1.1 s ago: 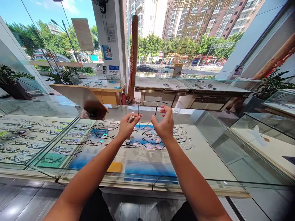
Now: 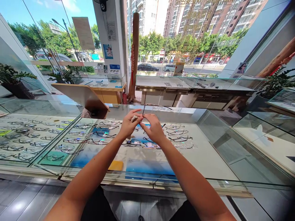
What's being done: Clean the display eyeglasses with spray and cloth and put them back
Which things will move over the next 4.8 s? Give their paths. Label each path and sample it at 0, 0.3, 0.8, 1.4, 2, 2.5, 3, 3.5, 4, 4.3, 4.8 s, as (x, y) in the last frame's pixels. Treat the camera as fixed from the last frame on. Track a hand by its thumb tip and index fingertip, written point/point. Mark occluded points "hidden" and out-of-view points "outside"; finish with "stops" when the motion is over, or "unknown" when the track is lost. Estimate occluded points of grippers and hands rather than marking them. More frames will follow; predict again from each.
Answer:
thin dark-framed eyeglasses: (145, 112) (149, 109) (160, 109) (161, 109) (158, 109) (155, 110) (146, 116) (139, 118) (150, 115) (153, 114) (154, 112)
small white spray bottle: hidden hidden (133, 118) (132, 115) (120, 105) (122, 108) (124, 115) (126, 118) (133, 122) (127, 109) (118, 105)
beige cleaning cloth: (134, 119) (131, 118) (128, 132) (127, 132) (126, 127) (129, 134) (125, 133) (124, 119) (124, 126) (124, 130) (120, 122)
left hand: (143, 117)/(143, 118) (138, 114)/(140, 115) (138, 121)/(136, 114) (136, 118)/(135, 108) (121, 104)/(114, 93) (122, 101)/(127, 104) (121, 105)/(126, 121) (132, 112)/(127, 123) (141, 119)/(132, 127) (131, 112)/(130, 113) (121, 107)/(120, 106)
right hand: (140, 122)/(139, 118) (142, 120)/(142, 114) (146, 117)/(144, 113) (147, 116)/(145, 112) (149, 115)/(147, 112) (151, 114)/(148, 115) (143, 119)/(138, 124) (138, 125)/(132, 131) (147, 116)/(141, 121) (150, 112)/(145, 117) (152, 111)/(148, 115)

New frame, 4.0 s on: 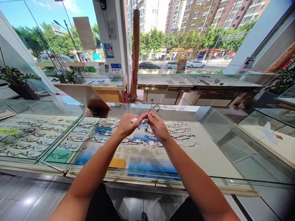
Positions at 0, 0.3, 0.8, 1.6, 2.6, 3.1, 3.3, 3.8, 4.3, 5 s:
small white spray bottle: (134, 120) (128, 108) (119, 104) (120, 110) (121, 112) stops
beige cleaning cloth: (125, 125) (125, 129) (122, 121) (118, 111) (136, 126) (139, 128) (140, 130) stops
left hand: (142, 117)/(133, 126) (133, 111)/(131, 111) (122, 106)/(122, 105) (122, 110)/(118, 109) (143, 113)/(141, 117) (144, 115)/(147, 121) (146, 117)/(149, 126) (146, 116)/(150, 127) (149, 121)/(150, 125) (152, 124)/(150, 123)
right hand: (147, 114)/(142, 119) (151, 111)/(146, 115) (153, 109)/(149, 113) (152, 110)/(148, 114) (154, 111)/(149, 115) (151, 112)/(145, 115) (148, 113)/(141, 114) (147, 114)/(140, 114) (146, 115)/(140, 116) (149, 112)/(142, 113)

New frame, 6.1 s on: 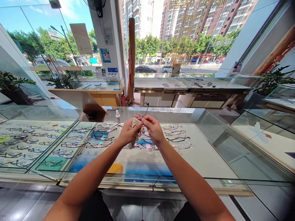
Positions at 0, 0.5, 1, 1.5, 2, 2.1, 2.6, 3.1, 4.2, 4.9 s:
thin dark-framed eyeglasses: (143, 116) (146, 117) (148, 117) (141, 120) (138, 121) stops
left hand: (144, 122)/(143, 123) (146, 128)/(146, 126) (142, 122)/(142, 129) (132, 111)/(138, 115) (135, 113)/(139, 114) (134, 113)/(138, 114) (135, 114)/(138, 113) (138, 116)/(141, 116) (140, 121)/(140, 119) (139, 118)/(138, 119)
right hand: (142, 119)/(140, 122) (144, 117)/(143, 120) (147, 116)/(146, 119) (141, 121)/(141, 125) (138, 123)/(139, 127) (138, 123)/(139, 127) (138, 123)/(138, 125) (139, 121)/(139, 125) (139, 122)/(138, 126) (136, 125)/(137, 129)

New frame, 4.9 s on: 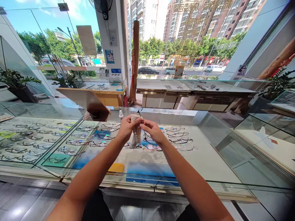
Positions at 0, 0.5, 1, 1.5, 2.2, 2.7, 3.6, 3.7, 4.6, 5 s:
thin dark-framed eyeglasses: (141, 121) (141, 121) (141, 121) (140, 122) (141, 122) (142, 121) (148, 119) (149, 118) (146, 122) (151, 108)
beige cleaning cloth: (136, 131) (137, 134) (138, 129) (136, 130) (135, 131) (137, 130) (126, 117) (126, 117) (127, 113) (128, 111)
left hand: (142, 118)/(141, 119) (138, 114)/(140, 119) (142, 124)/(141, 116) (139, 116)/(139, 120) (144, 118)/(139, 123) (145, 122)/(143, 118) (133, 113)/(131, 111) (133, 113)/(132, 111) (146, 127)/(142, 112) (144, 114)/(135, 98)
right hand: (140, 125)/(140, 129) (139, 125)/(142, 130) (143, 123)/(143, 127) (140, 126)/(139, 129) (140, 128)/(139, 129) (142, 125)/(141, 126) (148, 119)/(146, 122) (148, 119)/(147, 122) (149, 124)/(150, 129) (169, 102)/(165, 102)

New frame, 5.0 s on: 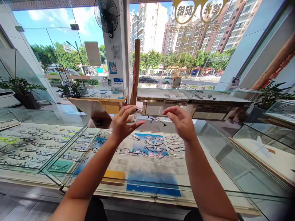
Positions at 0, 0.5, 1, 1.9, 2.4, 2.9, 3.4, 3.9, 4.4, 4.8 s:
thin dark-framed eyeglasses: (151, 118) (150, 101) (153, 105) (153, 105) (152, 105) (154, 104) (155, 105) (155, 104) (152, 103) (151, 101)
beige cleaning cloth: (130, 120) (128, 110) (130, 112) (129, 113) (128, 112) (130, 112) (131, 112) (132, 112) (129, 111) (130, 108)
left hand: (145, 123)/(137, 108) (143, 106)/(130, 95) (146, 111)/(134, 99) (143, 111)/(133, 99) (142, 110)/(132, 99) (145, 110)/(135, 99) (145, 109)/(135, 99) (145, 109)/(135, 98) (144, 109)/(132, 98) (142, 106)/(133, 96)
right hand: (167, 113)/(164, 113) (158, 111)/(170, 93) (160, 110)/(169, 100) (165, 111)/(169, 101) (165, 112)/(169, 100) (167, 111)/(172, 99) (167, 111)/(172, 99) (168, 111)/(172, 99) (166, 109)/(170, 97) (164, 107)/(168, 95)

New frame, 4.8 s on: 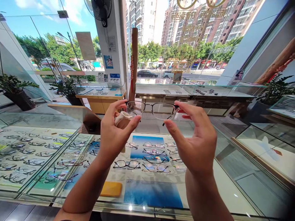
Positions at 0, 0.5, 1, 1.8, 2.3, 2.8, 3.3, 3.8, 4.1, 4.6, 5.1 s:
thin dark-framed eyeglasses: (150, 110) (148, 108) (150, 111) (152, 111) (150, 113) (149, 119) (150, 119) (139, 129) (138, 138) (134, 147) (145, 145)
beige cleaning cloth: (123, 118) (120, 122) (121, 122) (124, 123) (120, 124) (127, 124) (132, 126) (124, 147) (126, 152) (123, 150) (130, 144)
left hand: (138, 116)/(127, 102) (138, 115)/(116, 100) (140, 117)/(117, 100) (146, 119)/(126, 103) (147, 125)/(122, 106) (148, 128)/(134, 106) (151, 129)/(138, 105) (138, 140)/(139, 142) (142, 146)/(141, 145) (140, 148)/(136, 149) (128, 149)/(127, 151)
right hand: (167, 120)/(173, 103) (170, 118)/(176, 96) (181, 114)/(176, 103) (183, 110)/(177, 107) (178, 110)/(171, 109) (167, 115)/(163, 113) (157, 123)/(155, 125) (141, 129)/(140, 131) (140, 140)/(140, 141) (136, 155)/(134, 151) (153, 138)/(156, 139)

